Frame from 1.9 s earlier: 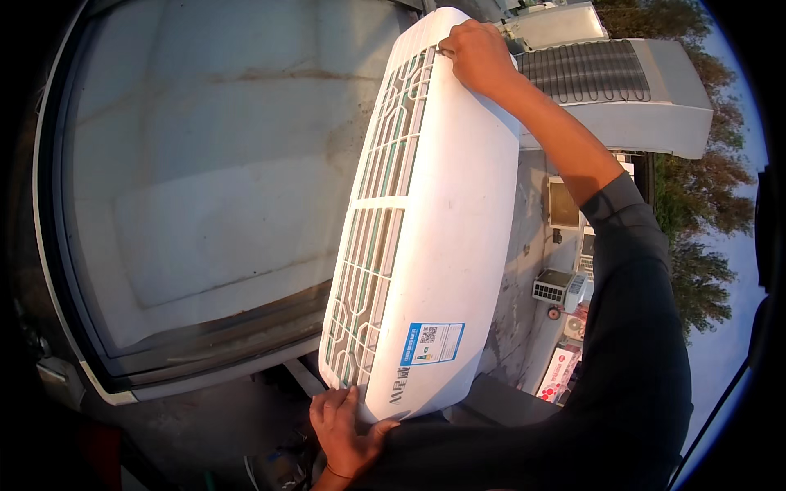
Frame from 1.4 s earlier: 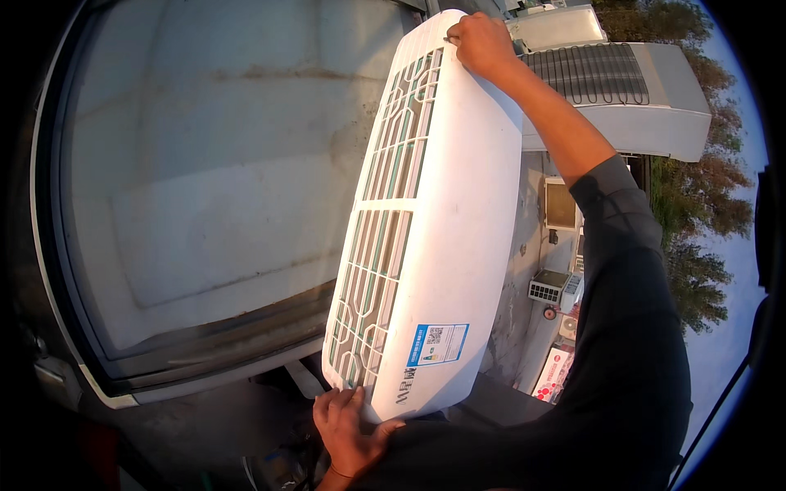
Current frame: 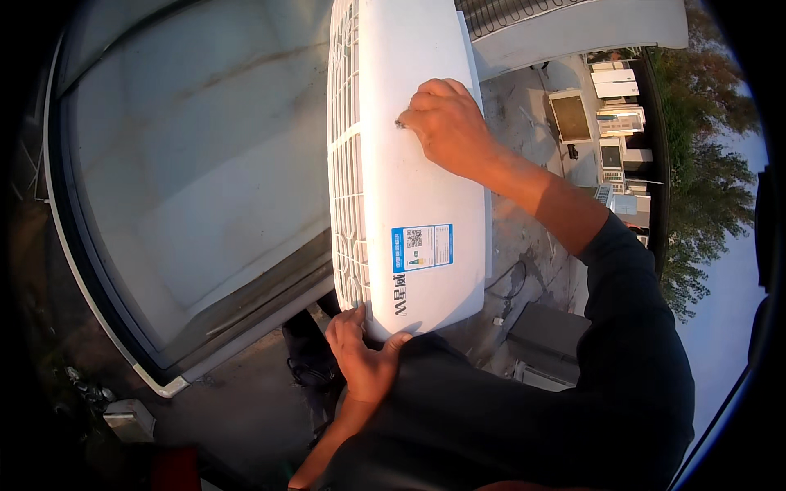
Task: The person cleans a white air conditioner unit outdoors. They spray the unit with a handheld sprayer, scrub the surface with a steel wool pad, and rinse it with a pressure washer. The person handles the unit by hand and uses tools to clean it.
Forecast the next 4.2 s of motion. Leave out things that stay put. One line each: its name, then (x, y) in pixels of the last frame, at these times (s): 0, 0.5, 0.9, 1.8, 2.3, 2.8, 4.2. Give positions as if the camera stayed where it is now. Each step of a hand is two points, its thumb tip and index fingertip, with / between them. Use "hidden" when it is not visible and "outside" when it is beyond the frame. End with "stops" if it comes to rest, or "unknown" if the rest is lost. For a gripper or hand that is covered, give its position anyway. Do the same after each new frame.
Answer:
steel wool pad: (403, 123) (400, 123) (407, 136) (375, 184) (400, 148) (486, 211) (504, 347)
left hand: (406, 336)/(364, 309) (409, 329)/(360, 303) (413, 329)/(363, 302) (407, 337)/(359, 323) (410, 333)/(379, 332) (393, 363)/(379, 351) (308, 304)/(307, 301)
right hand: (419, 120)/(407, 115) (417, 125)/(407, 122) (420, 133)/(405, 129) (391, 188)/(383, 188) (420, 153)/(413, 156) (479, 189)/(474, 176) (511, 334)/(513, 325)

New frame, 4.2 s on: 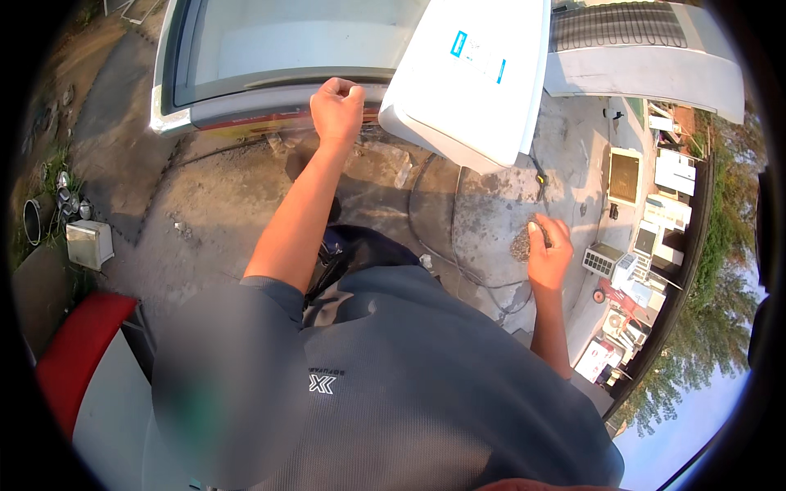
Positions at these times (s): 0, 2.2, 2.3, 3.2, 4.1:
steel wool pad: (522, 244) (450, 335) (450, 337) (515, 321) (573, 223)
left hand: (358, 96)/(358, 97) (289, 222)/(291, 212) (304, 222)/(307, 213) (508, 162)/(506, 160) (529, 186)/(527, 188)
right hand: (534, 227)/(538, 219) (460, 333)/(459, 333) (461, 334)/(459, 335) (522, 323)/(519, 328) (576, 228)/(573, 233)

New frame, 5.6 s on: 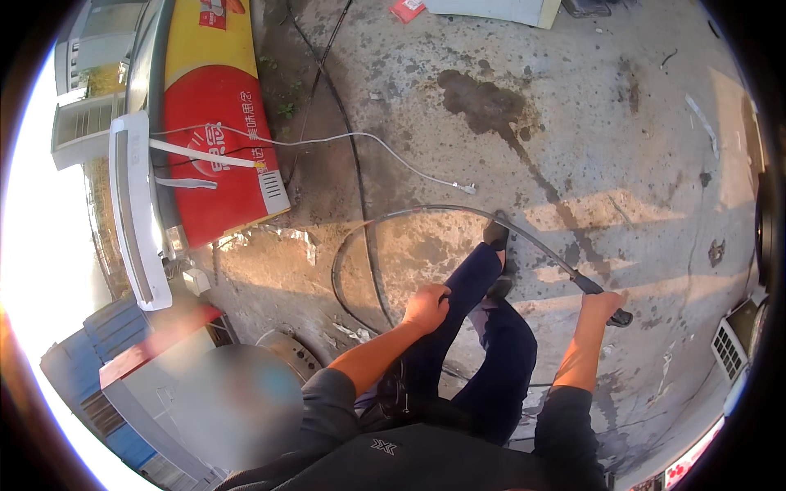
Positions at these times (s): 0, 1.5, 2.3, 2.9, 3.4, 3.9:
black pressure washer gun with hose: (598, 296) (203, 412) (184, 394) (169, 385) (144, 361) (118, 324)
left hand: (443, 300)/(444, 292) (187, 382)/(197, 387) (172, 366)/(179, 370) (159, 355)/(165, 361) (212, 329)/(220, 329) (237, 325)/(243, 327)
right hand: (621, 293)/(611, 290) (239, 422)/(238, 418) (205, 405)/(202, 401) (189, 394)/(185, 391) (164, 371)/(164, 369) (136, 329)/(140, 330)

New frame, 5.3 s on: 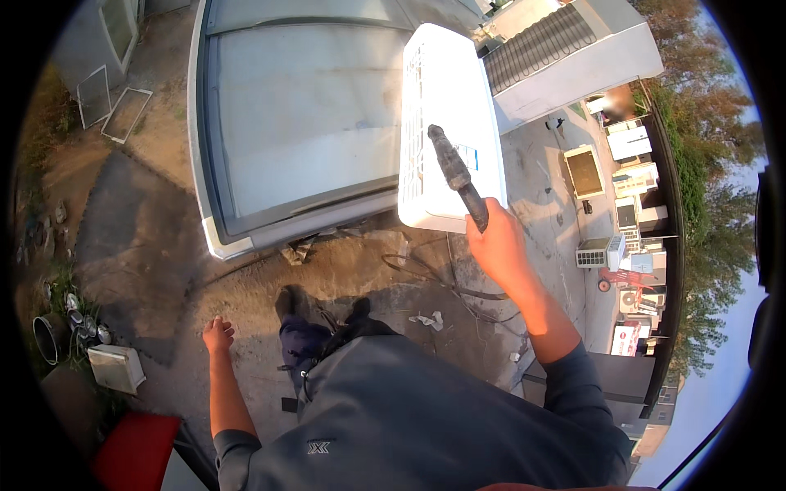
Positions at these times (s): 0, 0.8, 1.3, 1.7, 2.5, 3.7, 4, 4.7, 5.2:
black pressure washer gun with hose: (457, 174) (424, 133) (414, 146) (433, 147) (440, 266) (473, 181) (526, 198) (526, 250) (537, 199)
left hand: (219, 318)/(224, 320) (232, 355)/(235, 359) (226, 351)/(227, 355) (239, 358)/(241, 360) (231, 358)/(235, 362) (231, 347)/(234, 349) (226, 359)/(226, 358) (290, 345)/(287, 347) (281, 369)/(281, 364)
right hand: (471, 215)/(483, 210) (426, 171)/(440, 170) (411, 181)/(425, 182) (433, 191)/(449, 187) (446, 310)/(459, 300) (471, 228)/(481, 226) (514, 234)/(516, 237) (521, 282)/(523, 277) (530, 230)/(529, 228)

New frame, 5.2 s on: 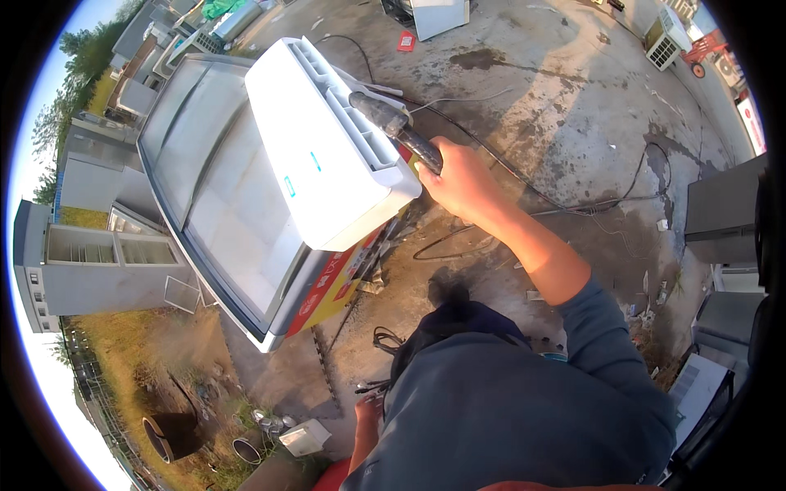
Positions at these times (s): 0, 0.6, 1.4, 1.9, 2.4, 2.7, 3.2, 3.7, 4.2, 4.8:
black pressure washer gun with hose: (395, 125) (330, 99) (320, 54) (322, 22) (336, 47) (384, 87) (430, 131) (442, 137) (445, 138) (455, 151)
left hand: (373, 394)/(372, 390) (378, 363)/(380, 363) (415, 379)/(420, 380) (466, 366)/(470, 368) (455, 363)/(462, 365) (469, 368)/(464, 368) (461, 375)/(466, 374) (491, 360)/(495, 360) (468, 369)/(473, 369) (476, 365)/(481, 364)
right hand: (421, 168)/(431, 159) (366, 113)/(370, 105) (345, 65)/(350, 61) (340, 33)/(352, 32) (363, 56)/(375, 52) (416, 94)/(424, 89) (470, 147)/(471, 134) (480, 152)/(480, 136) (486, 153)/(488, 142) (500, 162)/(500, 152)

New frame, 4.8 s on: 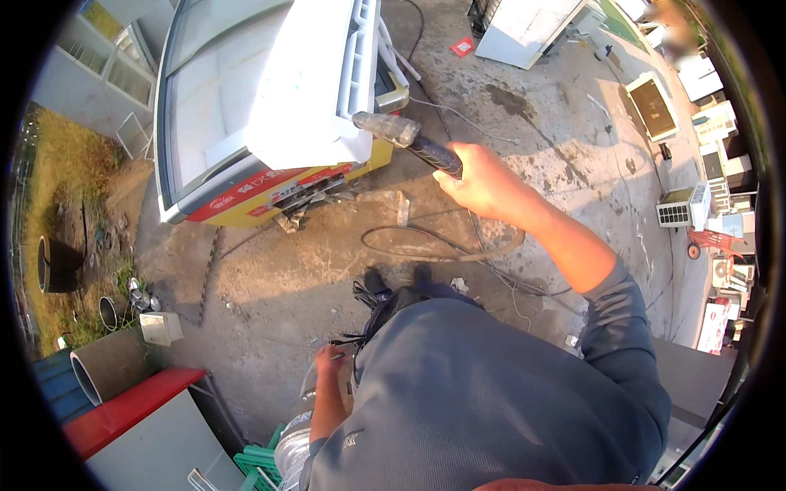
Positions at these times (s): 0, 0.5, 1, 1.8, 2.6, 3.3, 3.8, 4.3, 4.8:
black pressure washer gun with hose: (411, 139) (412, 129) (429, 62) (432, 69) (420, 103) (422, 35) (419, 10) outside outside
left hand: (332, 345)/(336, 347) (327, 341)/(333, 344) (322, 298)/(323, 302) (368, 137)/(345, 127) (372, 329)/(369, 330) (367, 320)/(370, 321) (372, 354)/(374, 354) (377, 351)/(377, 357) (437, 310)/(439, 313)
right hand: (443, 173)/(450, 166) (441, 166)/(451, 159) (447, 95)/(455, 96) (461, 94)/(463, 94) (453, 129)/(454, 123) (437, 62)/(446, 62) (433, 36)/(439, 39) (425, 15)/(436, 18) outside/(438, 0)

